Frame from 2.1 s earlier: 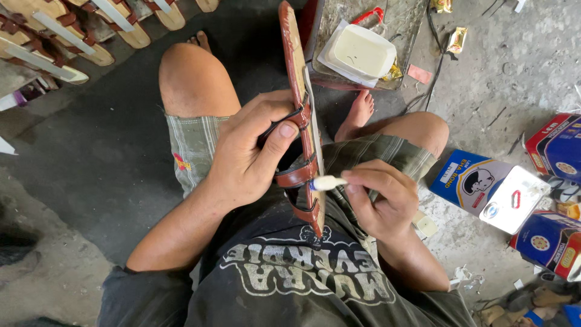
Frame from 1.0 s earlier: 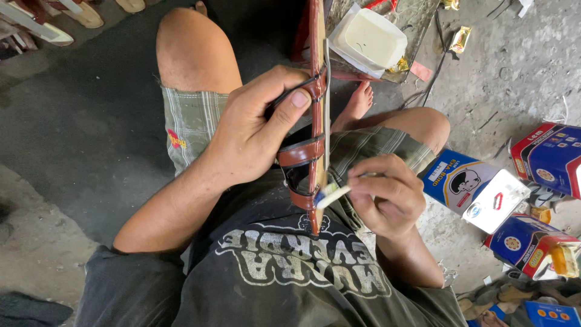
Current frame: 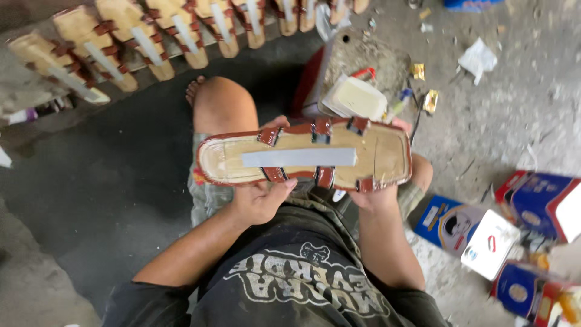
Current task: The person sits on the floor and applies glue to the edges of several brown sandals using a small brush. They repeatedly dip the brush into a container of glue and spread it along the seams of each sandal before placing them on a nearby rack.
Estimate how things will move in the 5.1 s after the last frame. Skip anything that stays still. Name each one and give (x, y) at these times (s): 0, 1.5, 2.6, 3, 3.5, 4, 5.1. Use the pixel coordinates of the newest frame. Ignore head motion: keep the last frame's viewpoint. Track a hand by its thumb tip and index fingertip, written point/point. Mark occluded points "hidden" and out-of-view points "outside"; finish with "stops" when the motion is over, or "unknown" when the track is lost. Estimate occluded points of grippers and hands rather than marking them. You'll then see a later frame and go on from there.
brown strapped sandal: (304, 156) (26, 103) (33, 94) stops
brown strapped sandal: hidden hidden hidden (83, 168) (264, 124) (310, 155) (338, 127)
white and blue toothbrush: (395, 111) (310, 104) (324, 127) (284, 138) (345, 167) (388, 122) (368, 168)
left hand: (292, 178)/(290, 144) (61, 109)/(6, 119) outside (119, 192)/(107, 174) (192, 134)/(217, 87) (292, 134)/(294, 117) (335, 180)/(341, 162)
right hand: (386, 144)/(369, 123) (293, 110)/(300, 113) (305, 144)/(315, 145) (265, 158)/(274, 159) (305, 191)/(327, 188) (393, 133)/(396, 124) (372, 173)/(371, 165)

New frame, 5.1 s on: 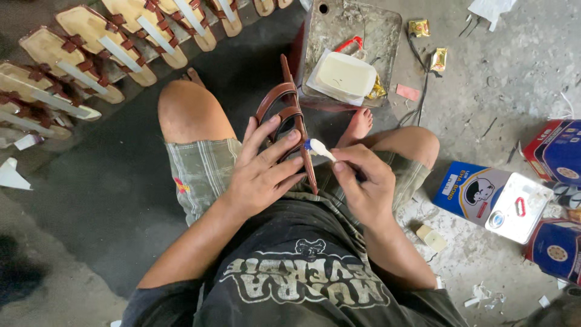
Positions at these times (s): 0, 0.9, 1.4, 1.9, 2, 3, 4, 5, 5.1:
brown strapped sandal: (294, 123) (301, 150) (308, 179) (310, 175) (310, 179) (297, 199) (297, 208) (279, 170) (283, 174)
white and blue toothbrush: (334, 159) (337, 175) (343, 169) (345, 182) (345, 178) (339, 179) (338, 151) (390, 110) (363, 120)
left hand: (304, 175)/(299, 159) (310, 193)/(295, 160) (313, 223)/(300, 157) (312, 221)/(299, 138) (313, 223)/(301, 138) (282, 169)/(294, 118) (270, 166)/(299, 131) (253, 147)/(260, 111) (264, 158)/(265, 111)
right hand: (338, 164)/(336, 156) (336, 177)/(337, 171) (349, 171)/(348, 166) (346, 181)/(348, 177) (346, 179)/(349, 175) (340, 177)/(344, 175) (343, 161)/(343, 155) (370, 105)/(371, 100) (368, 124)/(367, 118)

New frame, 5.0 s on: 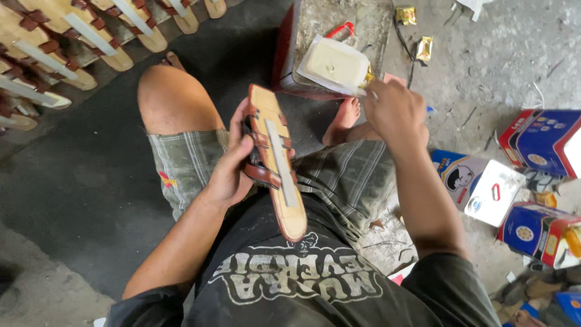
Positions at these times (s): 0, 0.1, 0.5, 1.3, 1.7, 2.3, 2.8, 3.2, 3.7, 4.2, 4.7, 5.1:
brown strapped sandal: (275, 162) (280, 167) (302, 179) (297, 178) (307, 188) (291, 176) (285, 170) (280, 153) (288, 156) (283, 150) (290, 154) (286, 151)
white and blue toothbrush: (386, 98) (359, 109) (332, 152) (336, 172) (341, 154) (338, 122) (373, 72) (353, 146) (333, 177) (339, 195) (344, 197) (342, 191)
left hand: (249, 138)/(254, 98) (261, 150)/(259, 99) (296, 183)/(283, 119) (290, 172)/(272, 108) (298, 184)/(287, 118) (261, 156)/(276, 102) (256, 174)/(274, 107) (285, 191)/(244, 92) (296, 206)/(253, 94) (290, 187)/(244, 88) (297, 196)/(251, 91) (295, 195)/(246, 89)
right hand: (366, 93)/(366, 88) (364, 113)/(363, 107) (332, 154)/(335, 149) (341, 170)/(341, 166) (344, 154)/(345, 150) (341, 125)/(343, 120) (355, 65)/(355, 63) (353, 144)/(353, 139) (335, 174)/(336, 171) (340, 192)/(344, 186) (348, 189)/(351, 185) (344, 188)/(348, 183)

